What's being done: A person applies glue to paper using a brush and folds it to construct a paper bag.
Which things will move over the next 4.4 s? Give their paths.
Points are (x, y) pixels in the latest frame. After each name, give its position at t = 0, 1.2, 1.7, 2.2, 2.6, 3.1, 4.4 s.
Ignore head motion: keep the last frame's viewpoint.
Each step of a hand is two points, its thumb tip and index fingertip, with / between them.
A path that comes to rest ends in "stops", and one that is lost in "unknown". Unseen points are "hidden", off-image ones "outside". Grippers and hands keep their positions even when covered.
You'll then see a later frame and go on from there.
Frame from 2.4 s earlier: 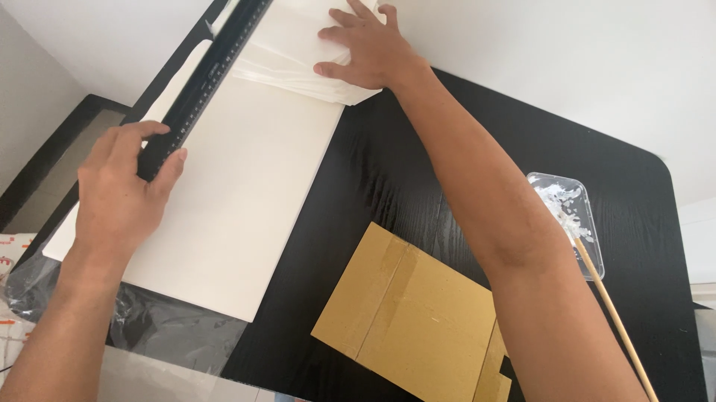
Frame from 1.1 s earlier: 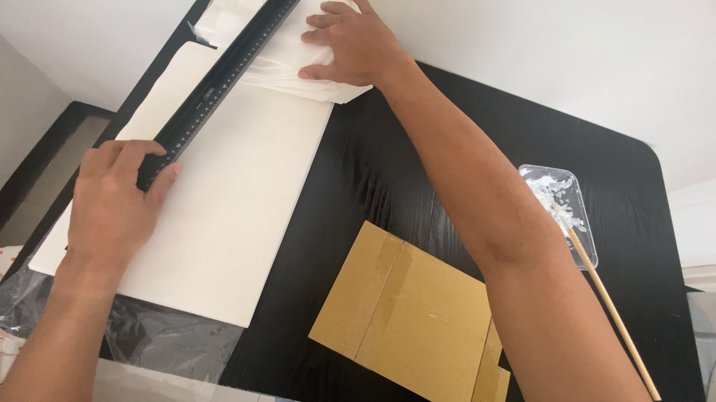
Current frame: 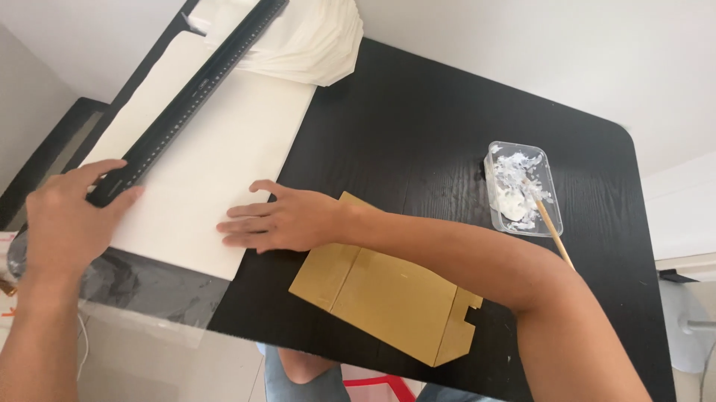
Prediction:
black ruler: (197, 92) (195, 95) (195, 104) (184, 181) stops
white paper sheet: (192, 156) (204, 172) (244, 228) (344, 298) (353, 297) (364, 322) (351, 322)
brown cardboard template: (383, 281) (383, 281) (383, 281) (383, 281) (383, 281) (383, 281) (455, 325)
left hand: (137, 191)/(120, 165) (133, 191)/(120, 168) (135, 190)/(123, 169) (314, 330)/(320, 309) (341, 357)/(340, 326) outside/(371, 356) (333, 387)/(348, 367)
right hand: (253, 245)/(224, 238) (241, 242)/(236, 236) (338, 312)/(320, 297) (470, 318)/(466, 313) (469, 286)/(461, 257) (489, 266)/(504, 226) outside/(510, 369)

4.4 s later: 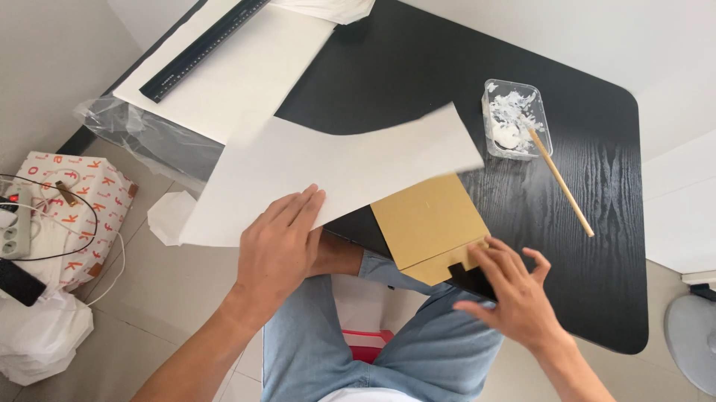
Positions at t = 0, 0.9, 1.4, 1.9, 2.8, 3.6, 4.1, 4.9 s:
white paper sheet: (330, 173) (363, 173) (371, 178) (385, 182) (381, 176) stops
brown cardboard template: (425, 212) (426, 248) (405, 199) (387, 156) (390, 159) (384, 157) (384, 154) (386, 150)
left hand: (310, 220)/(321, 193) (363, 208)/(358, 193) (372, 214)/(375, 199) (346, 206)/(347, 191) (334, 175)/(335, 181) (354, 173)/(344, 159) (355, 168)/(340, 144) (353, 158)/(336, 139)
right hand: (453, 304)/(469, 249) (455, 287)/(435, 263) unknown

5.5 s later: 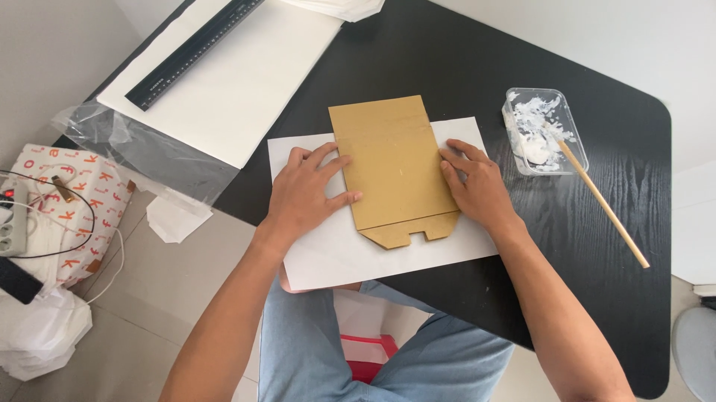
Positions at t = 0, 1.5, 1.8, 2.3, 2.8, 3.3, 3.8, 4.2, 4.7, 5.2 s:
left hand: (364, 191)/(347, 161) (332, 166)/(331, 170) (332, 164)/(330, 170) (335, 167)/(336, 170) (338, 170)/(339, 170) (339, 172)/(342, 169) (339, 173)/(342, 169) (340, 174)/(341, 168) (341, 174)/(342, 163) (339, 173)/(343, 159)

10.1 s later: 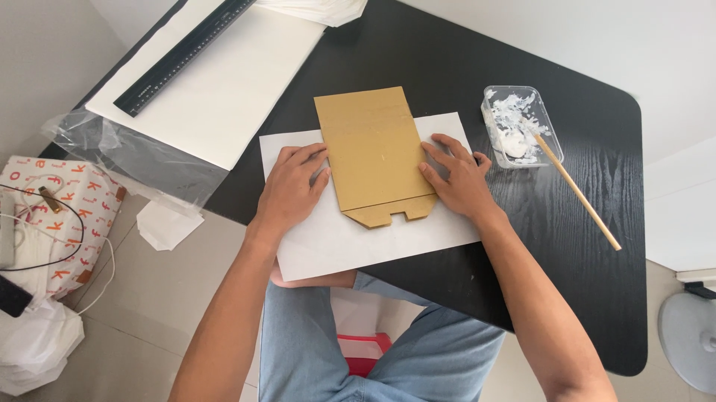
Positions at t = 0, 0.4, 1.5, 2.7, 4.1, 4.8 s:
white paper sheet: (373, 192) (373, 192) (373, 192) (373, 192) (405, 188) (400, 187)
left hand: (331, 167)/(327, 154) (332, 168)/(327, 154) (332, 169)/(327, 154) (277, 228)/(246, 217) (338, 178)/(348, 167) (351, 187)/(354, 169)

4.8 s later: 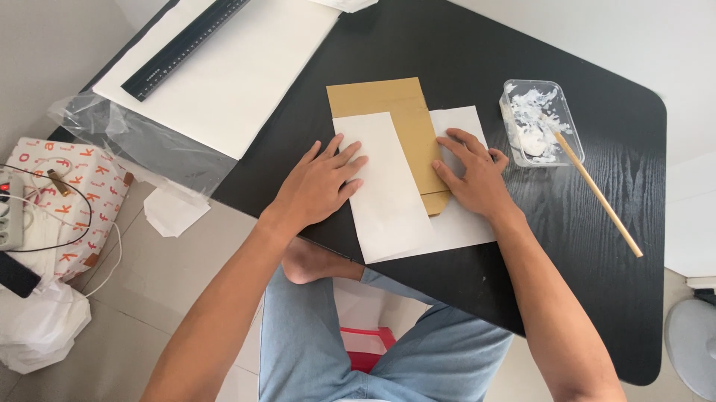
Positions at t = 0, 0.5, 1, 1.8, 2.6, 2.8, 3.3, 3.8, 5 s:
left hand: (362, 181)/(365, 162) (362, 182)/(375, 160) (362, 184)/(375, 165) (364, 185)/(377, 168) (364, 186)/(375, 171) (364, 186)/(374, 170) (363, 187)/(375, 170) (364, 190)/(377, 170) (359, 189)/(363, 164)
right hand: (435, 163)/(439, 143) (435, 162)/(438, 142) (436, 162)/(435, 139) (434, 161)/(437, 139) (436, 158)/(436, 136) (436, 160)/(436, 140) (447, 158)/(447, 165) (438, 165)/(443, 160) (422, 169)/(396, 157)

